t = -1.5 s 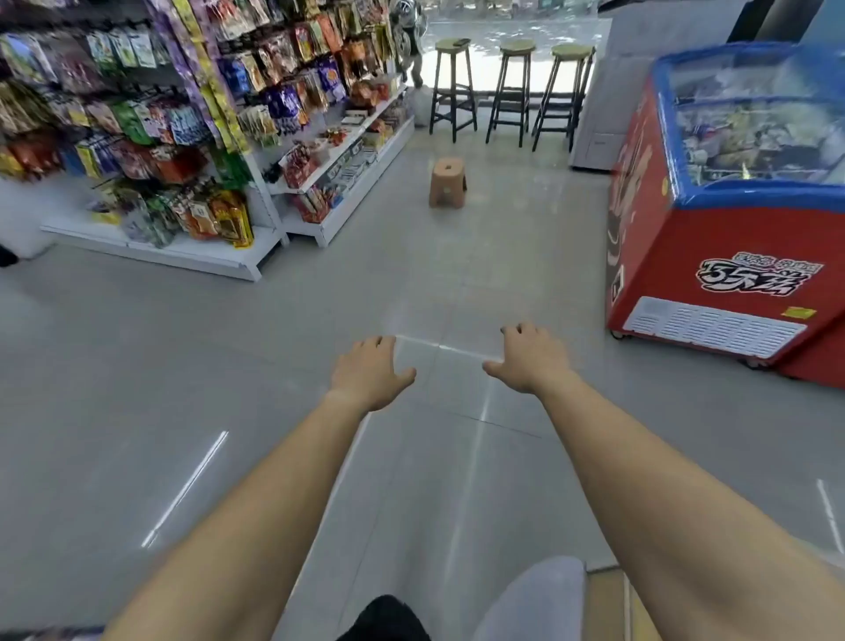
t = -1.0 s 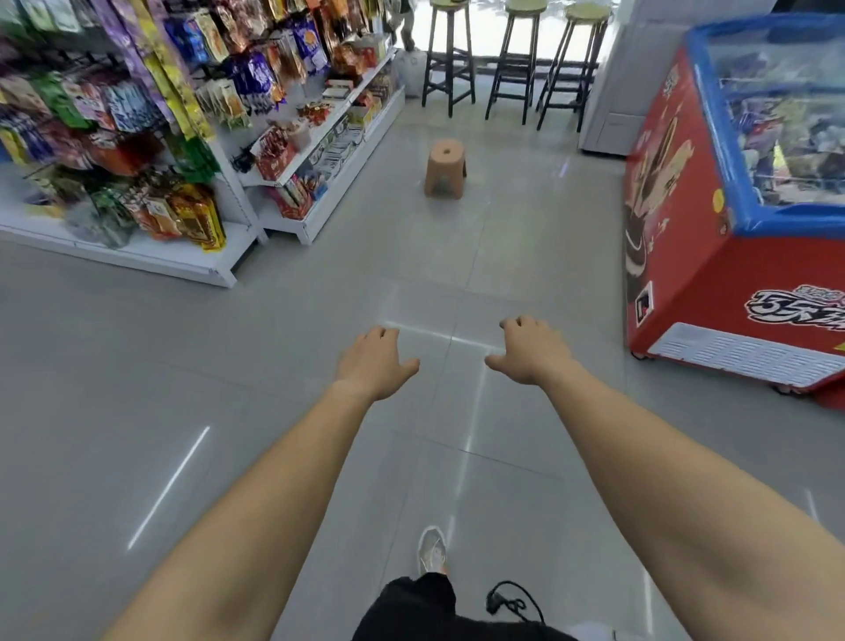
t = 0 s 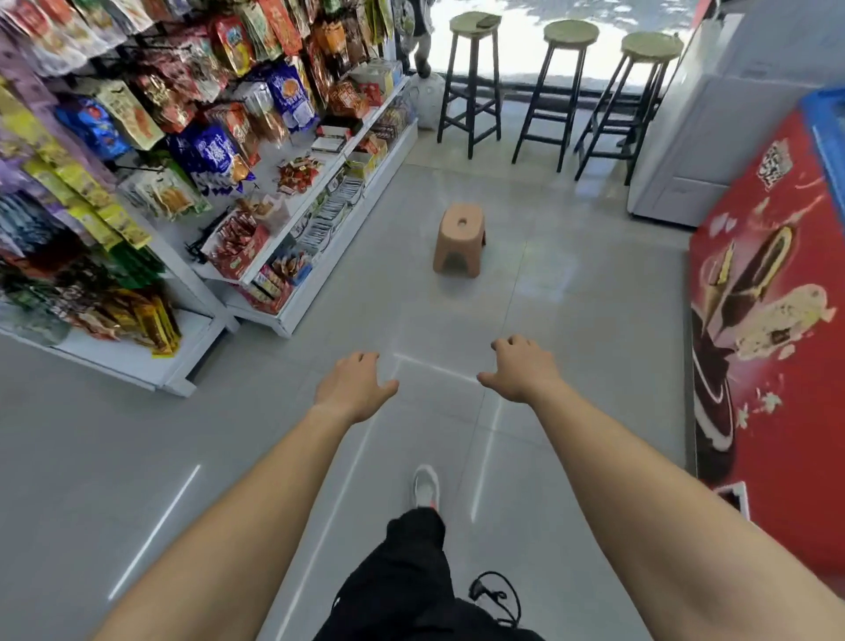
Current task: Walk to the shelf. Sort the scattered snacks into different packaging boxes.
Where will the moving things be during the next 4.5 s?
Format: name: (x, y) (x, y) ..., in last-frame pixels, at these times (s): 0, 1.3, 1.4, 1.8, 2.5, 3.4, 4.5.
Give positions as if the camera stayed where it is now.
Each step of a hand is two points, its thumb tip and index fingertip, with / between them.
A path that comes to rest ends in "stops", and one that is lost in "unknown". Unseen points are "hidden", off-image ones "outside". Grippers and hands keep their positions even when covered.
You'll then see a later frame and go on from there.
left hand: (395, 379)/(374, 353) (389, 94)/(377, 97) (384, 92)/(372, 95) (358, 66)/(350, 73) (336, 62)/(328, 74) (330, 153)/(318, 157) (313, 163)/(301, 162)
right hand: (479, 374)/(498, 352) (432, 90)/(438, 92) (426, 87)/(433, 88) (391, 51)/(399, 54) (350, 49)/(350, 53) (337, 149)/(327, 148) (310, 158)/(303, 156)

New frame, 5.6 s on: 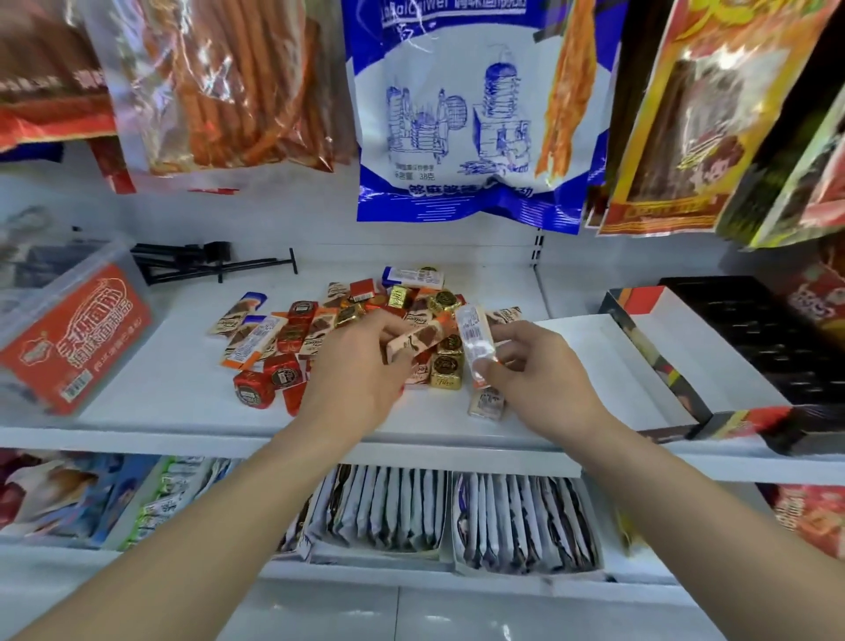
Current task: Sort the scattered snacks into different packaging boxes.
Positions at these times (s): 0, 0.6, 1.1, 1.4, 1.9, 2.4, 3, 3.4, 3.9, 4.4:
red and black box with white interior: (695, 359) (695, 359) (695, 359) (695, 359) (695, 359) (695, 359) (695, 359) (675, 353) (650, 346) (662, 344)
bunch of orange and cream chocolate bars: (417, 340) (391, 354) (393, 370) (398, 376) (418, 376) (460, 359) (770, 368) outside outside outside
left hand: (410, 350)/(414, 333) (377, 349)/(389, 329) (388, 359)/(382, 335) (395, 364)/(382, 346) (397, 363)/(412, 349) (438, 356)/(442, 340) (748, 359)/(765, 338) (744, 410)/(728, 404) (718, 385)/(711, 348) (431, 356)/(420, 317)
right hand: (477, 356)/(481, 338) (454, 338)/(439, 315) (484, 340)/(472, 300) (476, 393)/(471, 347) (479, 361)/(497, 354) (476, 371)/(474, 343) (778, 374)/(755, 335) outside outside/(834, 331) (487, 305)/(480, 290)

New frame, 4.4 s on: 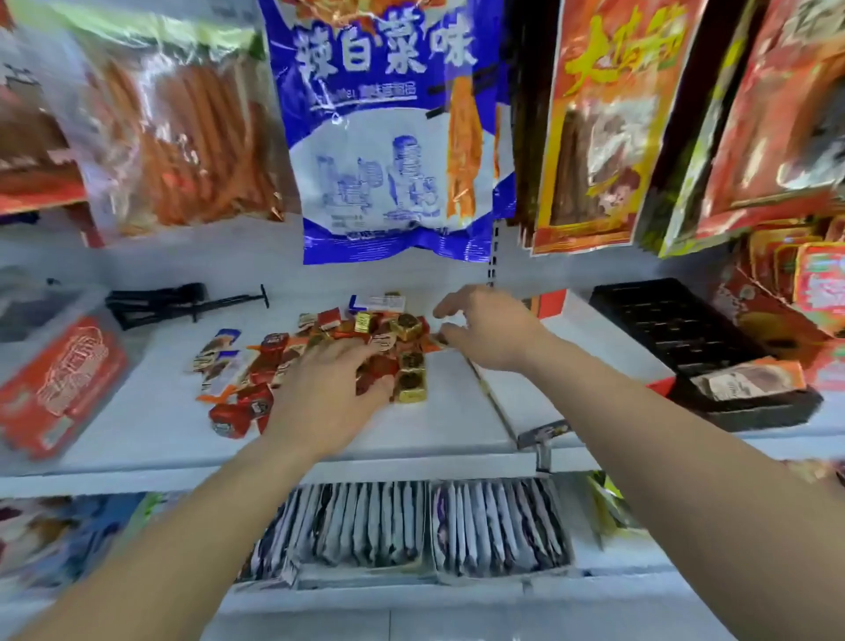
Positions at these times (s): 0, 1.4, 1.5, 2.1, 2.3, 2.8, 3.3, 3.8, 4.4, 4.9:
small stack of orange and cream chocolate bars: hidden (302, 369) (312, 370) (317, 350) (303, 353) (312, 373) (304, 367) (309, 354) (307, 346) (297, 344)
left hand: (391, 375)/(381, 341) (283, 364)/(270, 355) (295, 369)/(278, 365) (269, 347)/(282, 333) (297, 359)/(289, 336) (294, 375)/(293, 351) (289, 369)/(283, 348) (285, 354)/(294, 337) (289, 340)/(291, 321) (281, 339)/(282, 322)
right hand: (440, 325)/(434, 311) (378, 338)/(386, 323) (367, 344)/(383, 316) (339, 345)/(332, 336) (317, 346)/(328, 333) (382, 382)/(389, 361) (380, 371)/(401, 357) (350, 355)/(343, 336) (382, 297)/(393, 298) (396, 286)/(390, 281)

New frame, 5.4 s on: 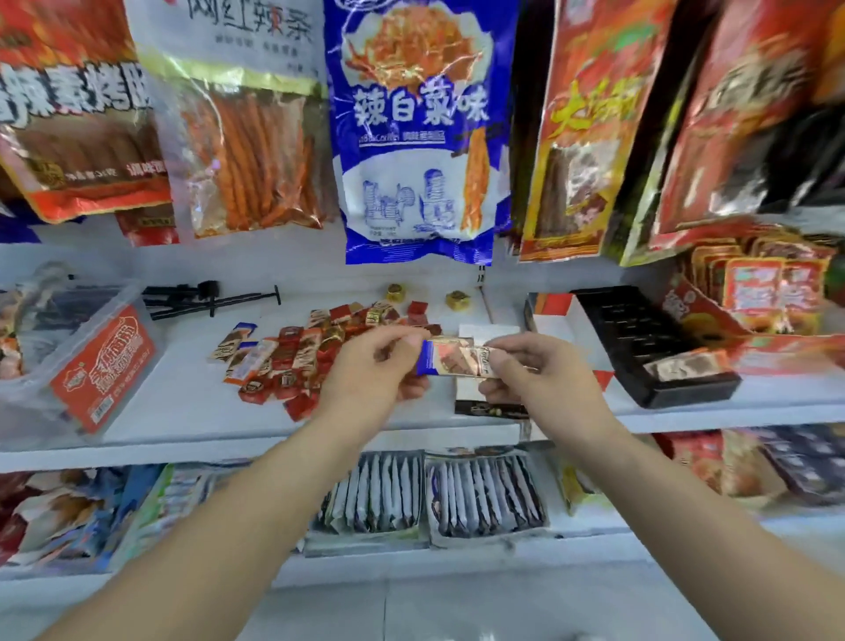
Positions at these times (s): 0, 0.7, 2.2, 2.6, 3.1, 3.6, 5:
bunch of orange and cream chocolate bars: (687, 365) (717, 363) (694, 371) stops
small stack of orange and cream chocolate bars: (449, 348) (670, 326) (655, 351) stops
blue-tipped chocolate bar: (456, 359) (658, 332) (678, 347) stops
handful of cream chocolate bars: hidden hidden hidden hidden hidden (238, 362) (204, 368)
left hand: (414, 338)/(428, 334) (656, 326)/(653, 311) (428, 369)/(428, 348) (340, 396)/(331, 360) (287, 366)/(293, 355) (240, 385)/(240, 376) (226, 389)/(217, 349)
right hand: (495, 356)/(487, 354) (758, 349)/(741, 344) (517, 357)/(510, 339) (408, 347)/(401, 322) (386, 331)/(396, 319) (409, 314)/(401, 300) (249, 354)/(249, 342)

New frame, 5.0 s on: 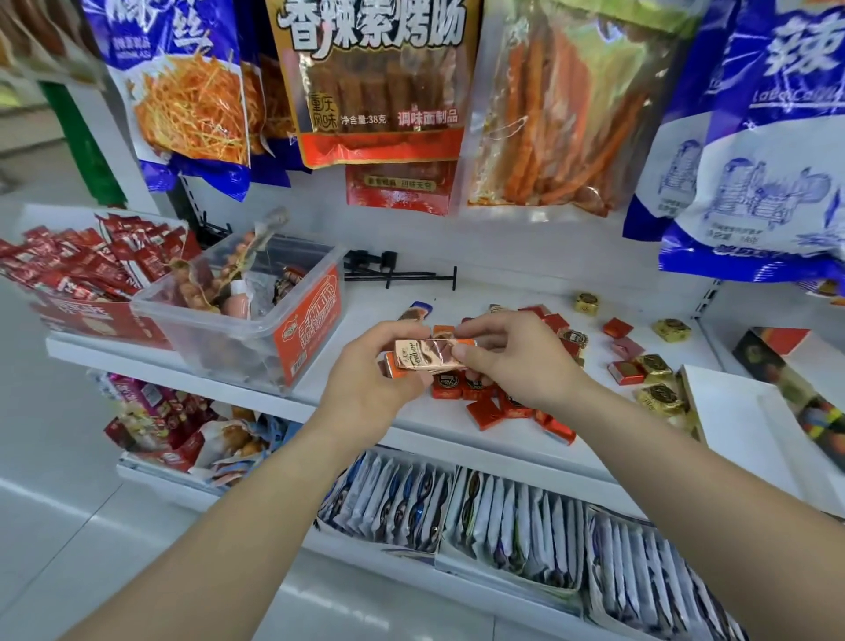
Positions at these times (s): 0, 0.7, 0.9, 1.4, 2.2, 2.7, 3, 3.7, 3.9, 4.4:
handful of cream chocolate bars: (425, 354) (402, 317) (410, 318) (404, 325) (458, 349) outside outside outside stops
blue-tipped chocolate bar: hidden (421, 358) (430, 359) (433, 366) (538, 367) outside outside outside outside outside
left hand: (427, 379)/(429, 333) (404, 319)/(390, 310) (410, 322)/(392, 304) (404, 334)/(390, 305) (462, 356)/(466, 339) outside outside outside (723, 439)/(739, 434) (521, 441)/(502, 380)
right hand: (454, 345)/(453, 331) (415, 366)/(414, 319) (424, 367)/(426, 325) (429, 369)/(423, 330) (571, 364)/(581, 362) outside outside outside outside (602, 439)/(593, 400)

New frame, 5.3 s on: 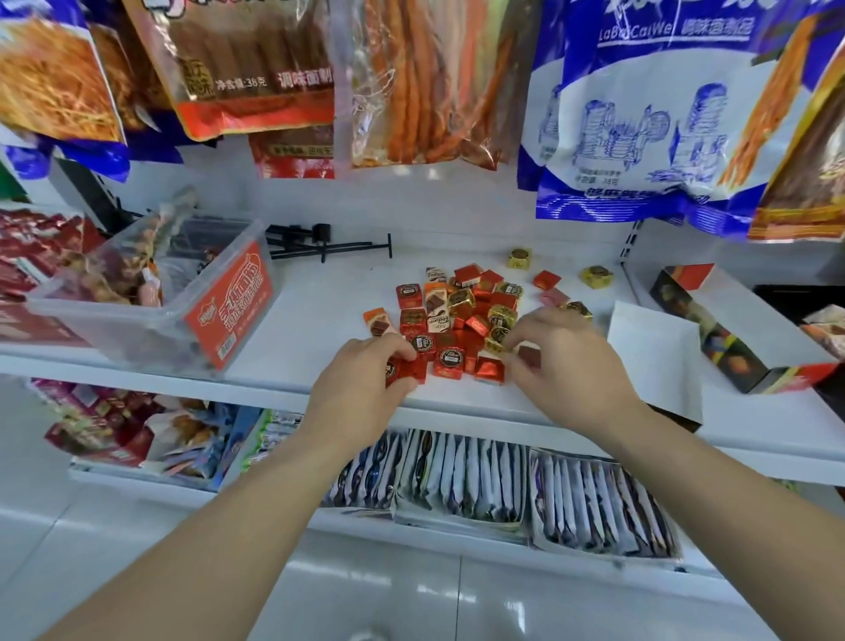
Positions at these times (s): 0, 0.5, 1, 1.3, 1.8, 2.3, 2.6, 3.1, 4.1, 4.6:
shallow white box with dark sides: (656, 359) (656, 359) (656, 359) (656, 359) (656, 359) (656, 359) (656, 359) (656, 359) (656, 359) (672, 346)
red square chocolate: (411, 369) (411, 358) (432, 331) (438, 341) (328, 365) (355, 353) (378, 331) (367, 318) (637, 377) hidden
red square chocolate: hidden (500, 347) (492, 345) (461, 341) hidden hidden hidden hidden hidden hidden
red square chocolate: hidden hidden hidden hidden hidden hidden hidden (441, 330) (684, 388) (616, 381)
left hand: (415, 377)/(414, 350) (406, 349)/(414, 333) (418, 313)/(435, 311) (445, 345)/(444, 324) (333, 364)/(344, 352) (361, 352)/(371, 334) (382, 330)/(389, 309) (361, 314)/(379, 298) (653, 384)/(651, 357) (502, 357)/(495, 322)
right hand: (508, 352)/(506, 348) (499, 348)/(491, 328) (504, 339)/(487, 321) (467, 344)/(472, 328) (364, 388)/(372, 359) (427, 369)/(427, 350) (430, 320)/(432, 306) (422, 334)/(427, 318) (677, 383)/(674, 378) (570, 392)/(568, 348)

